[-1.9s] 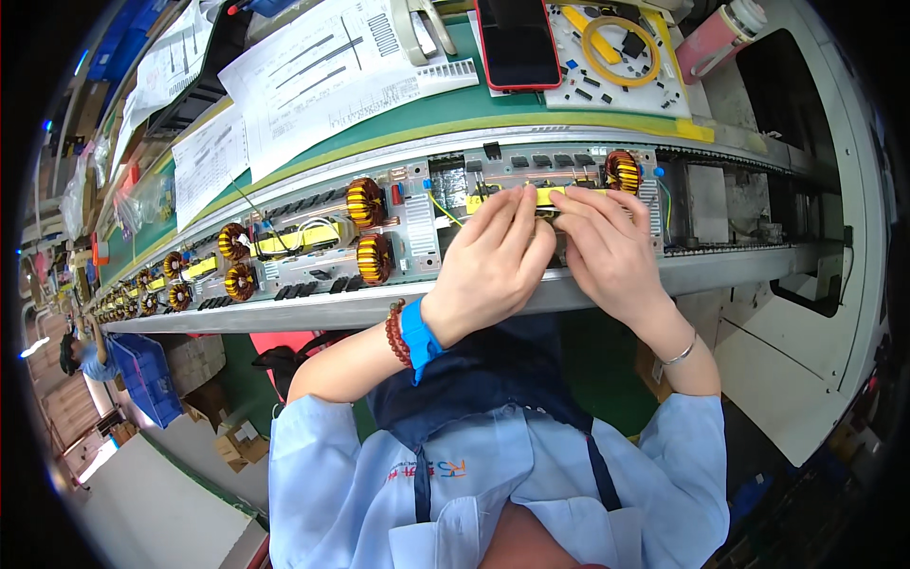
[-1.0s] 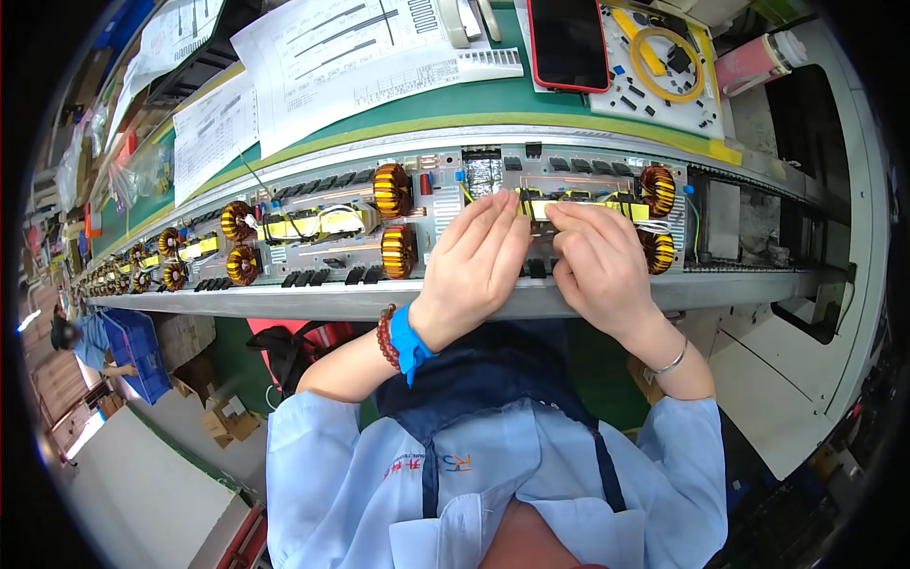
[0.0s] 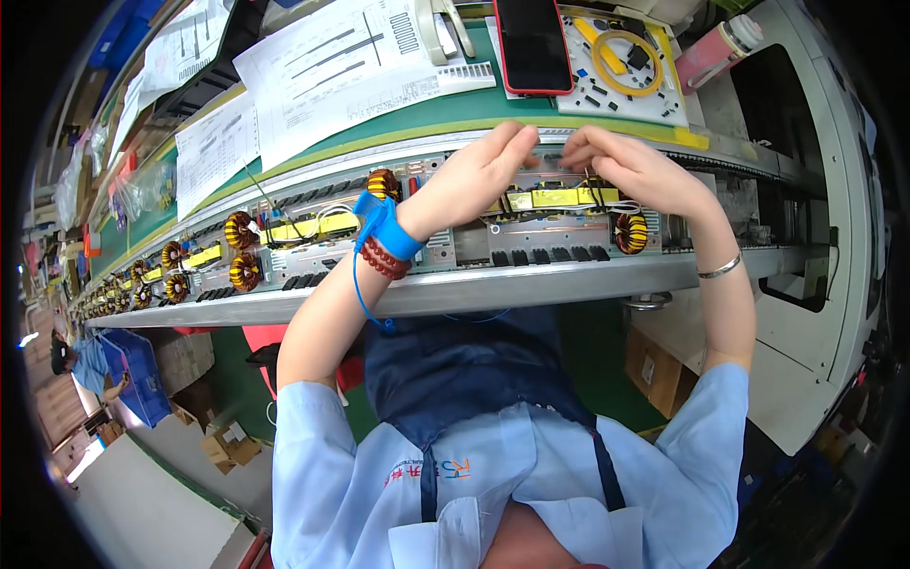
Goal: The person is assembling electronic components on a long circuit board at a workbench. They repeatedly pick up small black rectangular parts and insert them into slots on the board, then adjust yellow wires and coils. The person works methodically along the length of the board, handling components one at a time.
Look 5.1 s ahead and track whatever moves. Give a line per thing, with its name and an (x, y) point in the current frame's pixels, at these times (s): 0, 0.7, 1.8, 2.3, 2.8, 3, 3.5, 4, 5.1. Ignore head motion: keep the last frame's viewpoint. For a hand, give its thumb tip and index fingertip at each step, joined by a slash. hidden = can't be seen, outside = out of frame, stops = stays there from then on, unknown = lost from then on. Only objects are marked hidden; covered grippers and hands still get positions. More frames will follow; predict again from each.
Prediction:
circuit board with yellow transformers and coils: (572, 199) (572, 201) (570, 202) (569, 198) (567, 197) (565, 196) (594, 198) (667, 200) (665, 203)
left hand: (529, 133)/(530, 145) (502, 165)/(509, 147) (452, 209)/(470, 187) (477, 269)/(469, 246) (483, 257)/(482, 241) (482, 255)/(484, 243) (510, 253)/(516, 246) (599, 256)/(601, 252) (539, 330)/(559, 323)
right hand: (600, 159)/(577, 151) (623, 161)/(607, 140) (562, 164)/(553, 152) (543, 164)/(537, 150) (540, 152)/(531, 139) (526, 162)/(517, 149) (650, 217)/(627, 193) (631, 303)/(628, 294) (531, 244)/(553, 210)

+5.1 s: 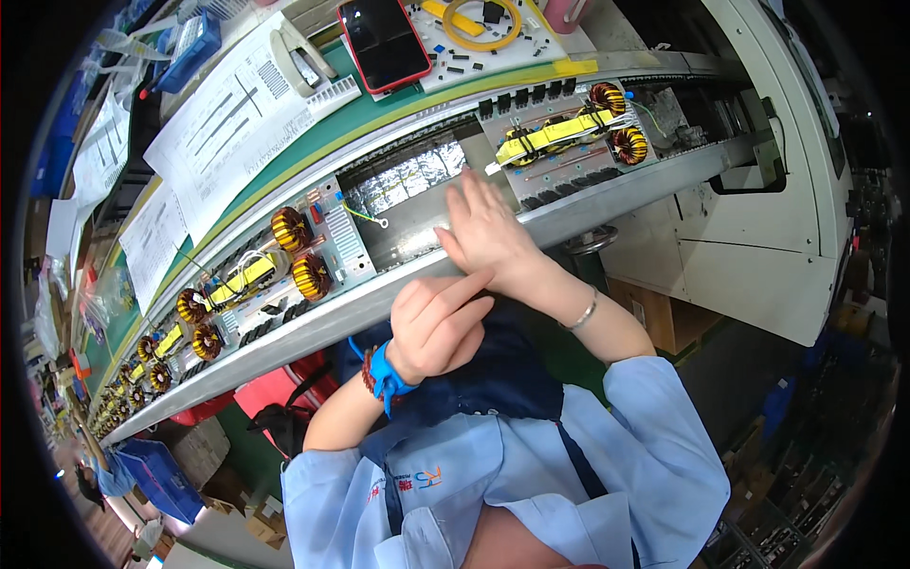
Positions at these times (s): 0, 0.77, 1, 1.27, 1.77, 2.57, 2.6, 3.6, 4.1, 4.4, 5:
circuit board with yellow transformers and coils: (569, 138) (637, 119) (638, 112) (643, 111) (701, 108) (688, 96) (688, 96) (688, 96) (688, 96) hidden hidden
circuit board with yellow transformers and coils: (262, 270) (262, 270) (262, 270) (262, 270) (262, 270) (262, 270) (262, 270) (260, 273) (277, 265) (224, 296) (243, 286)
left hand: (471, 308)/(482, 294) (425, 315)/(438, 308) (432, 320)/(445, 310) (395, 321)/(404, 310) (310, 367)/(297, 358) outside outside outside (227, 478)/(216, 447) (252, 425)/(241, 407) (233, 312)/(215, 291)
right hand: (448, 228)/(459, 188) (539, 164)/(562, 133) (562, 155)/(580, 123) (586, 143)/(595, 120) (653, 115)/(664, 108) (592, 85)/(589, 73) (558, 89)/(552, 73) (368, 215)/(376, 199) (421, 179)/(413, 168) (459, 162)/(453, 154) (350, 214)/(342, 205)

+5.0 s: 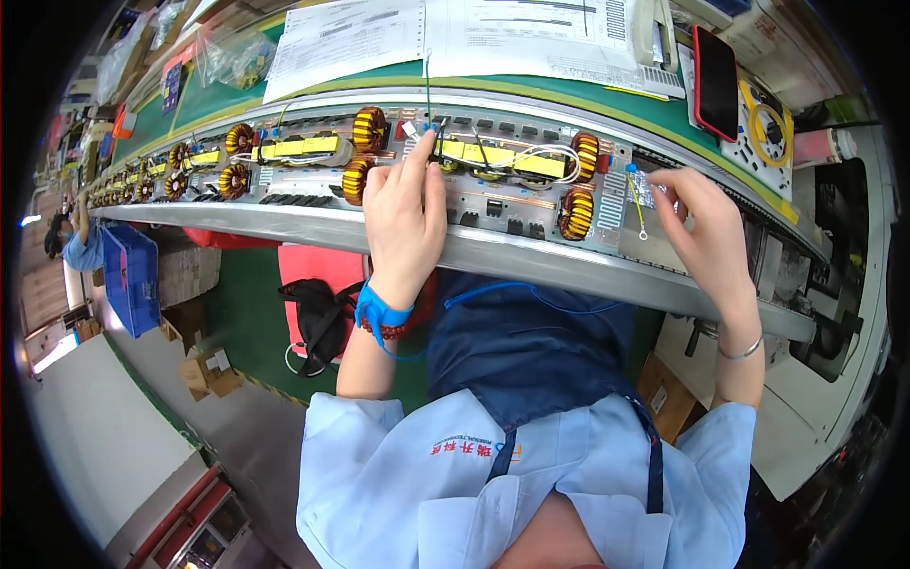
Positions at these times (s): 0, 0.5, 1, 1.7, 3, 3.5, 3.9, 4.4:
circuit board with yellow transformers and coils: (522, 166) (607, 185) (658, 206) (657, 203) (661, 207) stops
left hand: (433, 173)/(428, 137) (516, 193)/(524, 149) (539, 262)/(570, 238) (584, 190)/(551, 157) (620, 243)/(632, 227) (650, 252)/(665, 241) (649, 240)/(666, 233) (655, 228)/(659, 217)
right hand: (659, 199)/(659, 187) (636, 287)/(633, 267) (646, 298)/(643, 274) (625, 246)/(625, 219) (681, 231)/(683, 205) (683, 242)/(684, 225) stops

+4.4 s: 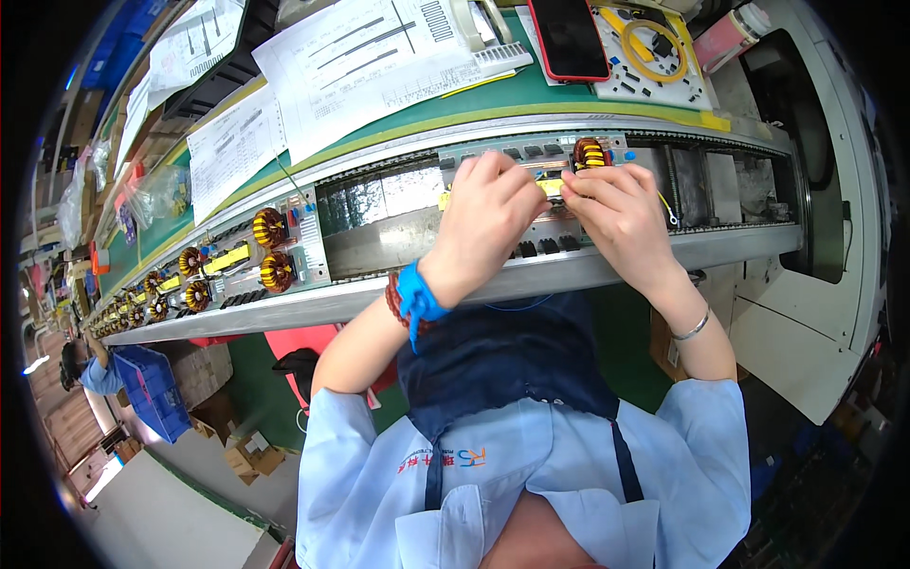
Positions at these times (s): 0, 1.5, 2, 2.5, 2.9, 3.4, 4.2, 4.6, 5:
circuit board with yellow transformers and coils: (535, 193) (532, 195) (538, 193) (537, 192) (542, 195) (542, 195) (549, 191) (542, 194) (577, 188)
left hand: (540, 212)/(537, 200) (453, 162)/(449, 151) (455, 157)/(464, 146) (431, 174)/(442, 152) (478, 192)/(484, 151) (363, 211)/(370, 184) (393, 218)/(416, 207) (402, 207)/(420, 197) (457, 180)/(470, 178)
right hand: (576, 209)/(571, 196) (591, 158)/(570, 135) (653, 151)/(633, 101) (714, 292)/(706, 289) (678, 279)/(669, 275) (685, 303)/(677, 298) (649, 183)/(643, 171) (676, 195)/(672, 181) (463, 316)/(453, 276)

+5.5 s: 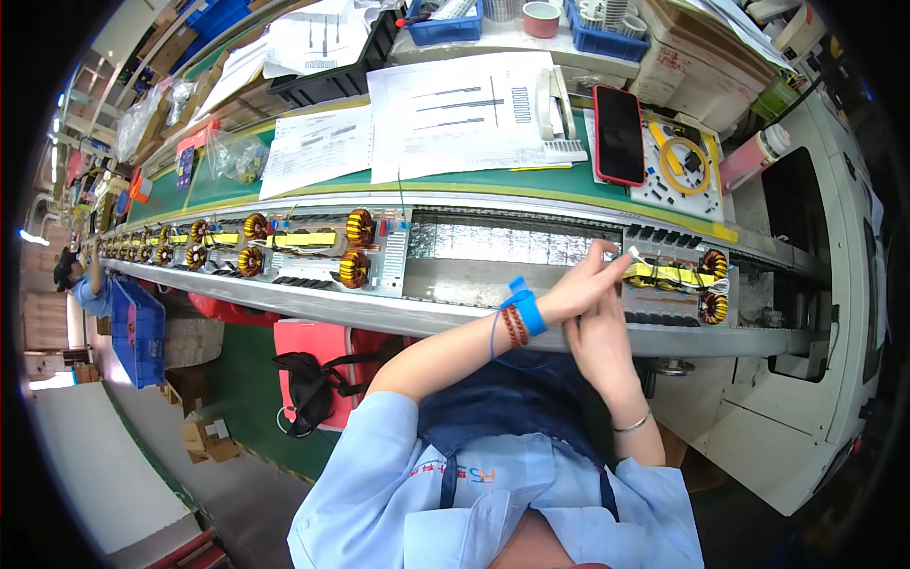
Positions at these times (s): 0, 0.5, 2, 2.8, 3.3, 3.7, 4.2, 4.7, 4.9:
circuit board with yellow transformers and coils: (678, 277) (726, 284) (782, 298) (811, 304) (799, 282) (799, 282) hidden hidden hidden
circuit board with yellow transformers and coils: (314, 240) (314, 240) (327, 242) (438, 245) (450, 248) (453, 250) (459, 250) stops
left hand: (627, 258)/(617, 252) (643, 297)/(642, 277) (370, 283)/(355, 257) (488, 318)/(487, 273) (524, 300)/(520, 264) (471, 318)/(481, 296) (433, 321)/(443, 309) (387, 326)/(389, 304) (391, 324)/(397, 305)
right hand: (566, 316)/(592, 280) (645, 303)/(663, 300) (747, 308)/(752, 301) (786, 293)/(789, 292) (641, 228)/(644, 214) (597, 255)/(603, 249) (562, 246)/(579, 224) (561, 272)/(557, 243) (524, 327)/(505, 300)

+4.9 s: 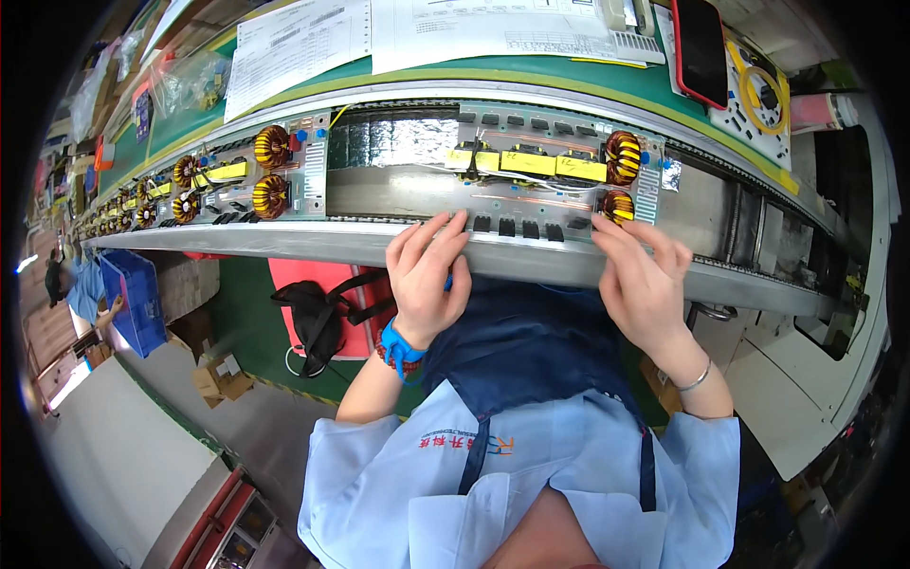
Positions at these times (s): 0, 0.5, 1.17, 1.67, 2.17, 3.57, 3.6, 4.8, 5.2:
circuit board with yellow transformers and coils: (557, 168) (563, 171) (567, 176) (569, 174) (575, 174) (593, 196) (592, 196) (614, 185) (618, 186)
left hand: (451, 256)/(462, 234) (473, 267)/(488, 254) (494, 270)/(512, 258) (493, 220)/(497, 192) (512, 233)/(521, 203) (608, 259)/(615, 224) (607, 260)/(616, 225) (553, 110)/(556, 92) (542, 124)/(547, 101)
right hand: (617, 262)/(605, 234) (606, 288)/(597, 265) (593, 292)/(581, 269) (521, 226)/(521, 208) (573, 220)/(569, 165) (629, 231)/(639, 193) (629, 231)/(639, 194) (680, 140)/(664, 116) (683, 152)/(670, 128)

